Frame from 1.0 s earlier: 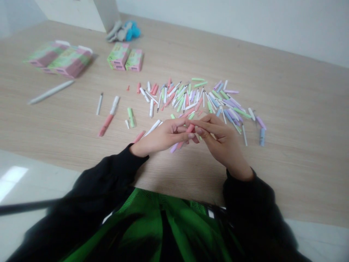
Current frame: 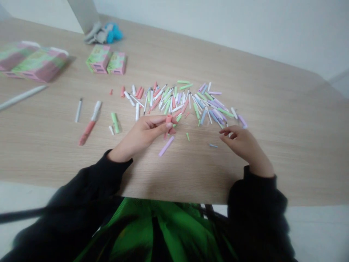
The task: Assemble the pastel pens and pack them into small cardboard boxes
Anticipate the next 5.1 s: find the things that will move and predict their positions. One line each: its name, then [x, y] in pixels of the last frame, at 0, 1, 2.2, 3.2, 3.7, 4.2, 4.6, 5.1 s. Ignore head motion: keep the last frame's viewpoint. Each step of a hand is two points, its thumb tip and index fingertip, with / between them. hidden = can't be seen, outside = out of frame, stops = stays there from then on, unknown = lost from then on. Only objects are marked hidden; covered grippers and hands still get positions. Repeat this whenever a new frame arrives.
pink pen body: [168, 123] [174, 129] [175, 133] [156, 126] [156, 127] hidden hidden hidden
white pen refill: hidden hidden [185, 120] [170, 114] [170, 114] [173, 119] [177, 124] [177, 124]
left hand: [176, 124]/[174, 132] [178, 132]/[178, 138] [181, 134]/[177, 144] [165, 120]/[155, 134] [166, 122]/[153, 136] [168, 125]/[156, 136] [171, 130]/[163, 140] [172, 130]/[161, 140]
right hand: [222, 135]/[219, 133] [207, 115]/[209, 116] [179, 128]/[182, 131] [211, 112]/[207, 111] [195, 113]/[192, 114] [196, 110]/[194, 112] [193, 114]/[189, 118] [191, 115]/[186, 119]

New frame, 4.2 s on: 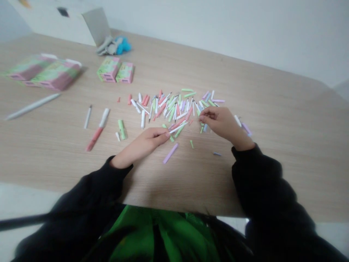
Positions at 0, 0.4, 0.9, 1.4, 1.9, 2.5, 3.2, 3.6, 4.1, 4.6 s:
white pen refill: [178, 128] [181, 132] [182, 133] [180, 135] [182, 136] [166, 117] [118, 106] [114, 105] [117, 109] [123, 110]
pink tapered pen barrel: [147, 100] [147, 100] [147, 100] [147, 100] [147, 100] [147, 100] [147, 100] [147, 100] [145, 103] [129, 73]
left hand: [173, 134]/[161, 144] [176, 138]/[168, 148] [176, 139]/[165, 148] [176, 141]/[168, 150] [177, 140]/[177, 149] [162, 123]/[155, 137] [114, 115]/[116, 128] [110, 114]/[115, 128] [113, 116]/[119, 127] [118, 118]/[122, 131]
right hand: [199, 118]/[198, 120] [197, 123]/[194, 127] [195, 124]/[191, 128] [190, 130]/[185, 132] [188, 132]/[188, 128] [204, 120]/[198, 120] [168, 105]/[162, 109] [154, 96]/[154, 100] [144, 102]/[147, 103] [135, 76]/[136, 84]

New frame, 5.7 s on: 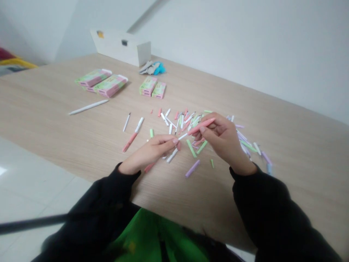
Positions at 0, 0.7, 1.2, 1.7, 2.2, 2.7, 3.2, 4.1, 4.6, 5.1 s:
pink pen body: [172, 143] [207, 160] [208, 162] [208, 162] [210, 166] [209, 162] [207, 162] [216, 159] [208, 161] [208, 162]
pink tapered pen barrel: [201, 126] [234, 155] [231, 153] [230, 158] [234, 157] [231, 155] [236, 156] [251, 152] [240, 150] [238, 149]
white assembled pen: [88, 107] [88, 107] [88, 107] [88, 107] [88, 107] [88, 107] [88, 107] [88, 107] [102, 106] [205, 153]
left hand: [181, 140]/[177, 152] [214, 165]/[212, 170] [215, 166]/[207, 174] [213, 167]/[205, 173] [212, 170]/[211, 177] [212, 165]/[214, 173] [213, 166]/[212, 169] [111, 111]/[110, 109] [107, 111]/[109, 115] [202, 159]/[197, 169]
right hand: [196, 129]/[199, 132] [225, 156]/[225, 156] [223, 155]/[224, 153] [216, 162]/[218, 160] [221, 161]/[221, 164] [217, 159]/[216, 157] [220, 158]/[222, 160] [227, 153]/[229, 155] [219, 153]/[220, 154] [221, 149]/[224, 151]

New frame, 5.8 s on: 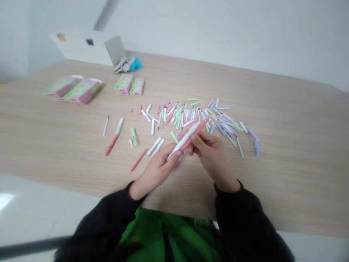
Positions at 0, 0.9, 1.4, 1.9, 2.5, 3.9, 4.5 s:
pink pen body: [185, 146] [201, 148] [208, 133] [221, 104] [230, 96] [192, 116] [174, 116]
pink tapered pen barrel: [201, 127] [230, 125] [245, 108] [283, 66] hidden [236, 90] [182, 100]
white assembled pen: [184, 140] [204, 140] [217, 121] [250, 73] [240, 80] [198, 104] [166, 109]
pink and green pen box: [83, 90] [83, 90] [90, 88] [141, 107] [162, 135] [163, 137] [158, 135]
left hand: [183, 150]/[182, 159] [109, 104]/[110, 99] [98, 93]/[84, 92] [132, 126]/[125, 103] [156, 152]/[149, 135] [158, 148]/[148, 134] [161, 149]/[145, 135]
right hand: [189, 134]/[190, 146] [207, 139]/[204, 136] unknown

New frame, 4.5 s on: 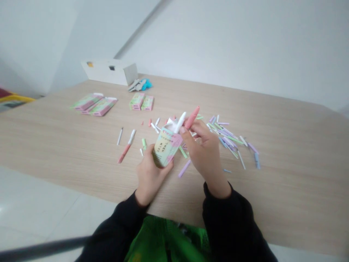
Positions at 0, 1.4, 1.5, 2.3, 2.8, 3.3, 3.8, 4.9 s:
pink tapered pen barrel: [192, 118] [207, 120] [203, 120] hidden hidden hidden hidden hidden
pink and green pen box: [167, 146] [171, 147] [172, 148] [166, 147] [165, 145] [167, 145] [166, 144] [105, 128]
left hand: [169, 158]/[156, 145] [170, 162]/[160, 146] [170, 162]/[160, 147] [169, 161]/[155, 146] [166, 158]/[152, 145] [166, 159]/[154, 145] [166, 158]/[154, 145] [123, 148]/[98, 133]
right hand: [181, 128]/[177, 130] [207, 120]/[204, 107] [203, 120]/[204, 101] [181, 137]/[173, 135] [188, 138]/[182, 136] [188, 136]/[187, 137] [194, 128]/[191, 130] [210, 146]/[203, 147]

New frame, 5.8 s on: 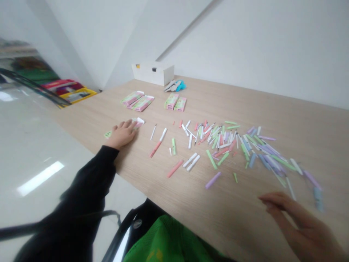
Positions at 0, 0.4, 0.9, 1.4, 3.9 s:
pink and green pen box: [127, 127] [127, 122] stops
pink pen barrel with clip: [156, 149] [156, 149] [157, 147] [162, 143] hidden
left hand: [136, 129]/[136, 121] [137, 122]/[138, 116] [161, 149]/[150, 152] [159, 144]/[156, 145] unknown
right hand: [269, 206]/[262, 202] [263, 208]/[256, 208] [257, 210]/[250, 210] [260, 212]/[251, 212] [288, 149]/[276, 145]

